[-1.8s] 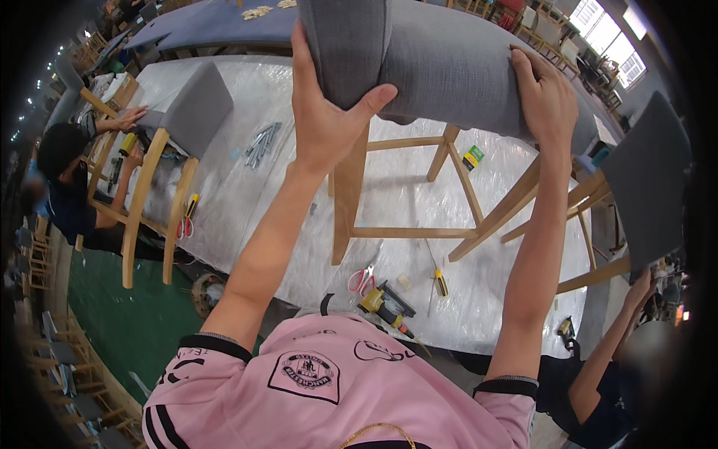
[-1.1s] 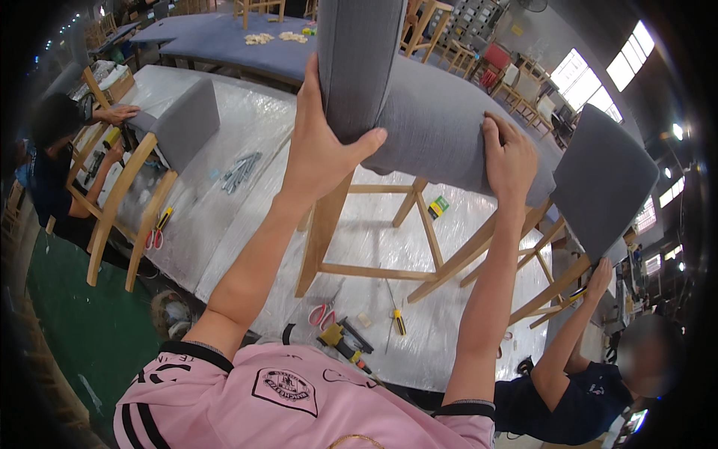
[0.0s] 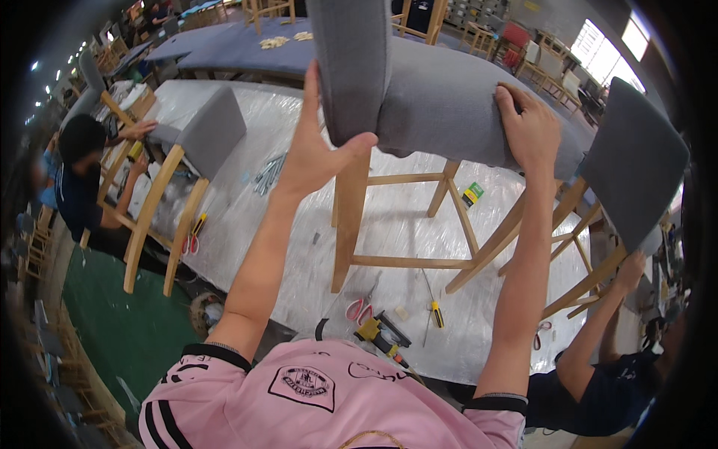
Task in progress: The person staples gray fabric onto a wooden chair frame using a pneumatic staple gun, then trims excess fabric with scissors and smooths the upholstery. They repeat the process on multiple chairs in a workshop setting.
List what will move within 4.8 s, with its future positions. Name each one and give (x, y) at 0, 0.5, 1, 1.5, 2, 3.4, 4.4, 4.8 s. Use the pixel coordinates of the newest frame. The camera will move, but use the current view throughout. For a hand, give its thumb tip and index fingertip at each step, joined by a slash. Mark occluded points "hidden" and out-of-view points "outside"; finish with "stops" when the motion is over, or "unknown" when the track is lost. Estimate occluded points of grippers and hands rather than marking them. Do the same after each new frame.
gray upholstered wooden chair: (429, 118) (455, 129) (476, 141) (450, 130) (446, 118) (453, 150) (380, 103) (402, 100)
left hand: (375, 138)/(307, 62) (444, 29)/outside outside outside (367, 95)/(360, 84) (396, 216)/(341, 156) (420, 250)/(403, 175) (311, 138)/(277, 100)
right hand: (501, 90)/(503, 85) (550, 114)/(552, 115) (535, 203)/(534, 167) (485, 141)/(507, 114) (484, 117)/(503, 96) (498, 174)/(527, 141) (486, 166)/(484, 146) (482, 135)/(499, 122)

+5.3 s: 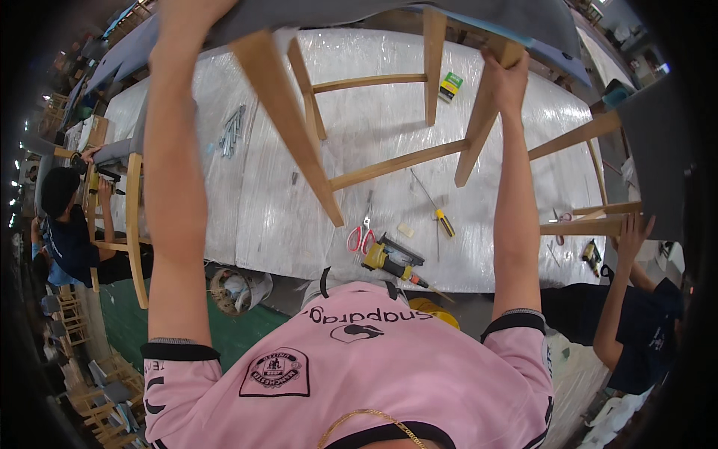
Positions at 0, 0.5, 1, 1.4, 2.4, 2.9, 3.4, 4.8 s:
gray upholstered wooden chair: (387, 34) (373, 32) (322, 69) (320, 61) stops
white batting scrap: hidden hidden hidden hidden (402, 149) (405, 269) (404, 297) hidden
left hand: outside outside (199, 3)/(200, 0) (431, 180)/(428, 121) (396, 108)/(401, 86) (427, 171)/(434, 144) (402, 159)/(419, 138) (408, 141)/(408, 78)
right hand: (485, 47)/(507, 44) (441, 84)/(468, 76) (379, 160)/(407, 141) (399, 182)/(414, 158) (401, 205)/(404, 188) (408, 165)/(413, 151) (404, 300)/(411, 300) (365, 230)/(371, 230)

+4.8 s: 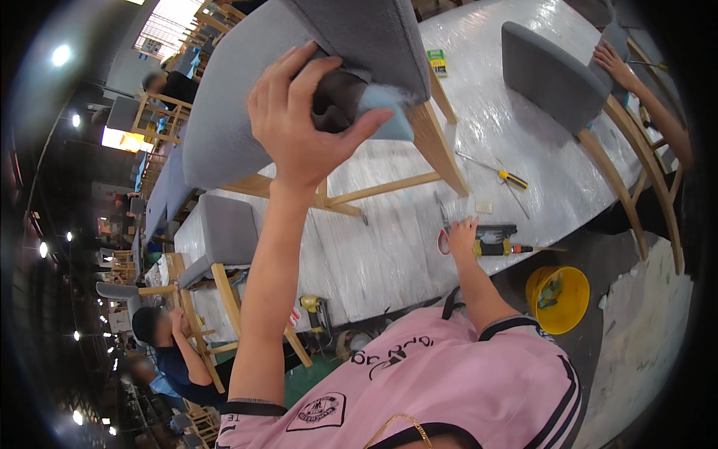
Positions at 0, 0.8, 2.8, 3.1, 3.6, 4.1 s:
red and white scissors: (445, 230) (418, 253) (415, 201) (425, 184) (412, 188) (410, 185)
left hand: (386, 107)/(339, 63) (377, 78)/(335, 43) (396, 81)/(351, 35) (397, 75)/(350, 32) stops
right hand: (451, 230)/(457, 227) (428, 270)/(433, 246) (413, 192)/(421, 171) (420, 177)/(430, 156) (405, 181)/(424, 150) (400, 171)/(417, 145)

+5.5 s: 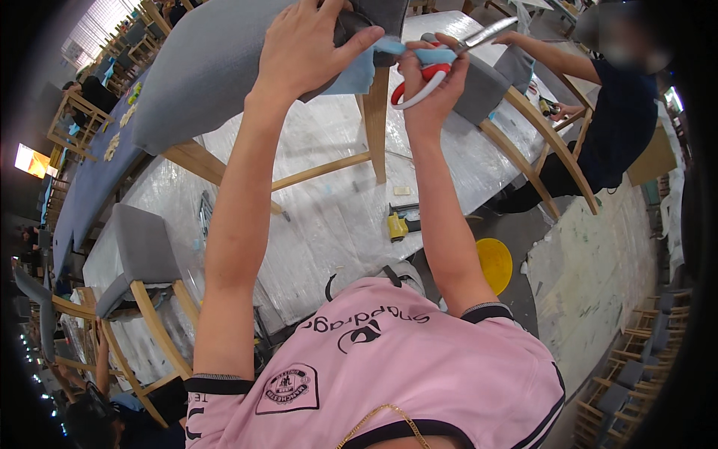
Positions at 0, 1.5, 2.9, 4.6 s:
red and white scissors: (443, 65) (431, 123) (397, 107) (402, 133)
left hand: (380, 37)/(342, 10) (371, 94)/(352, 90) (337, 67)/(344, 89) (347, 79)/(349, 95)
right hand: (408, 54)/(440, 40) (424, 128)/(417, 116) (400, 106)/(369, 119) (394, 155)/(384, 145)

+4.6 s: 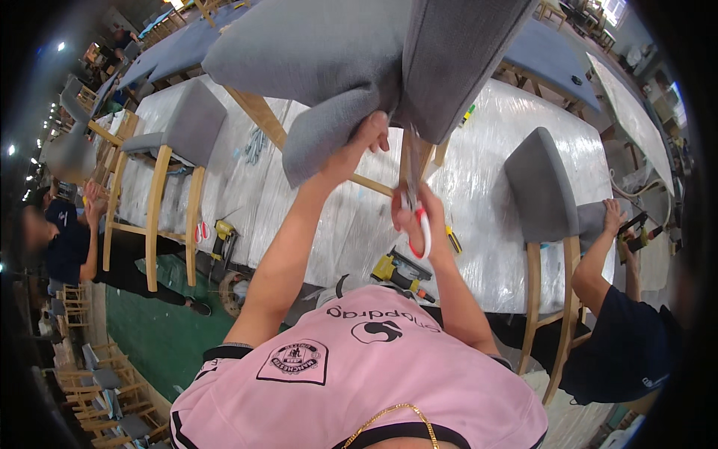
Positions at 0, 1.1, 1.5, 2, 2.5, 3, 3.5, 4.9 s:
red and white scissors: (416, 200) (410, 249) (394, 222) (405, 200) (417, 192) (418, 208) (390, 206) (340, 215)
gray fabric offcut: hidden hidden (448, 164) (450, 166) (460, 164) (465, 161) (436, 182) (332, 238)
left hand: (381, 121)/(383, 135) (400, 215)/(435, 187) (428, 160)/(445, 150) (429, 178)/(448, 166) (440, 188)/(462, 179) (459, 207)/(478, 197) (424, 234)/(445, 222) (328, 246)/(342, 229)
right hand: (391, 214)/(395, 198) (399, 245)/(401, 236) (374, 215)/(394, 198) (383, 188)/(405, 177) (390, 181)/(413, 174) (392, 198)/(398, 186) (385, 196)/(381, 180) (334, 238)/(340, 228)

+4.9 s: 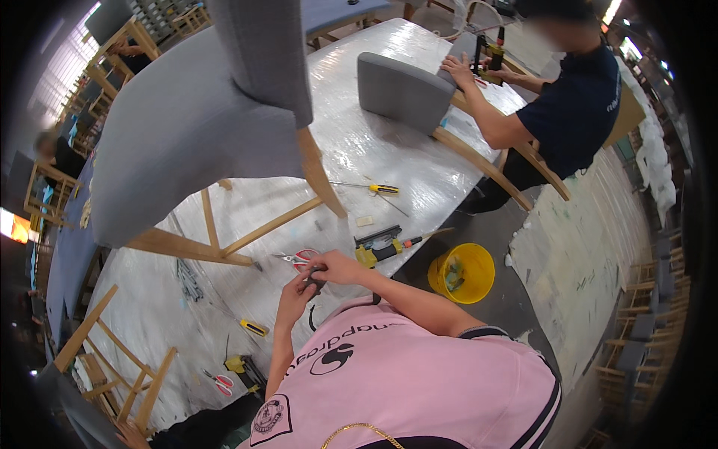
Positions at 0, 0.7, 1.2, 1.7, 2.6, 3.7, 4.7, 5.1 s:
left hand: (317, 289)/(312, 268) (330, 280)/(331, 267) (304, 245)/(305, 230) (256, 164)/(274, 144) (270, 161)/(280, 156) (275, 168)/(288, 161) (273, 154)/(244, 118) (264, 110)/(237, 86)
right hand: (314, 277)/(310, 267) (413, 242)/(416, 237) (288, 159)/(313, 179) (293, 156)/(314, 183) (291, 161)/(297, 190) (286, 168)/(276, 190) (272, 187)/(281, 210) (246, 193)/(258, 215)

